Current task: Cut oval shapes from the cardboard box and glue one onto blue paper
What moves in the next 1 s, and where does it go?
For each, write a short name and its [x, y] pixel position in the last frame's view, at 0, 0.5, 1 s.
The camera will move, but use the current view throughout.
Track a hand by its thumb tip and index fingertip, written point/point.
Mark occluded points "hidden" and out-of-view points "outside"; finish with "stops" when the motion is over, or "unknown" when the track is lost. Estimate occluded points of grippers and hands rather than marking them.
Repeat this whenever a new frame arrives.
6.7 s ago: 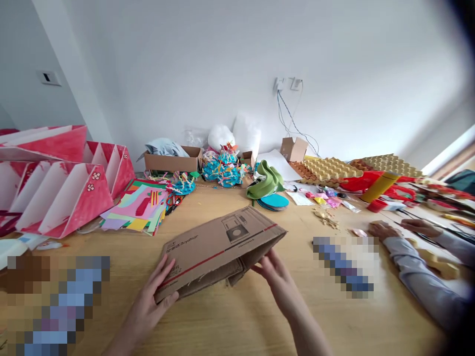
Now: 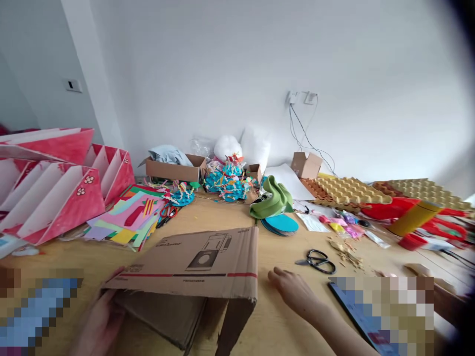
flattened brown cardboard blender box: hidden [208, 272] [220, 279]

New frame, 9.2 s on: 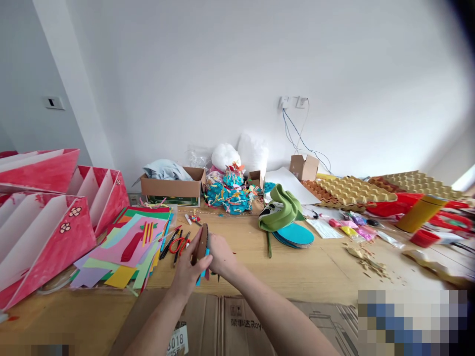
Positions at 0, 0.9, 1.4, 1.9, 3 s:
round cardboard cutout with blue trim: [202, 249] [212, 232] [196, 225] [183, 237] outside
left hand: [209, 254]/[203, 230] [217, 255]/[212, 222] [200, 226]/[201, 210] [188, 237]/[188, 222] outside

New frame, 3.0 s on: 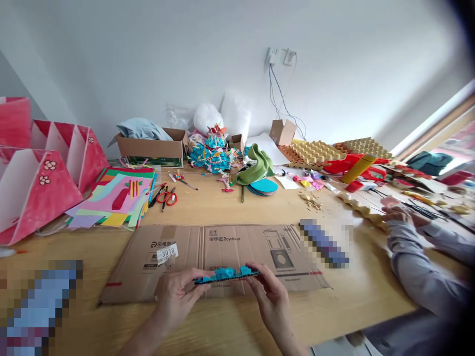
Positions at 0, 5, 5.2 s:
round cardboard cutout with blue trim: [226, 276] [204, 215] [204, 207]
right hand: [250, 276]/[245, 266] [223, 227]/[225, 221] [220, 213]/[226, 212]

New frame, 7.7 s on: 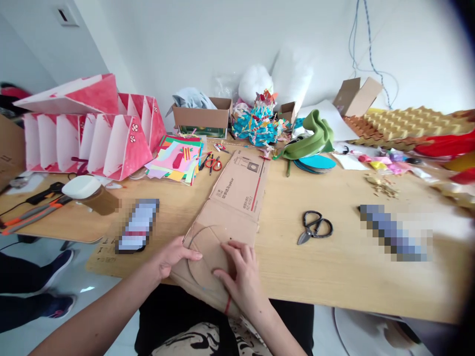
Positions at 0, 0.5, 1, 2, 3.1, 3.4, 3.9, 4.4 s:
flattened brown cardboard blender box: [229, 216] [243, 221] stops
round cardboard cutout with blue trim: [212, 257] [235, 269] [238, 271] [239, 271] [239, 272] [237, 274] stops
left hand: [205, 259]/[208, 247] [225, 272]/[226, 258] [228, 275]/[231, 259] [230, 269]/[230, 258] [209, 246]/[227, 255] [224, 278]/[229, 266] [224, 284]/[227, 268] [223, 282]/[223, 269]
right hand: [221, 267]/[227, 246] [257, 277]/[252, 262] [261, 278]/[256, 260] [262, 279]/[257, 260] [259, 287]/[258, 265] [256, 291]/[257, 263] [259, 291]/[254, 274] [332, 234]/[310, 223]

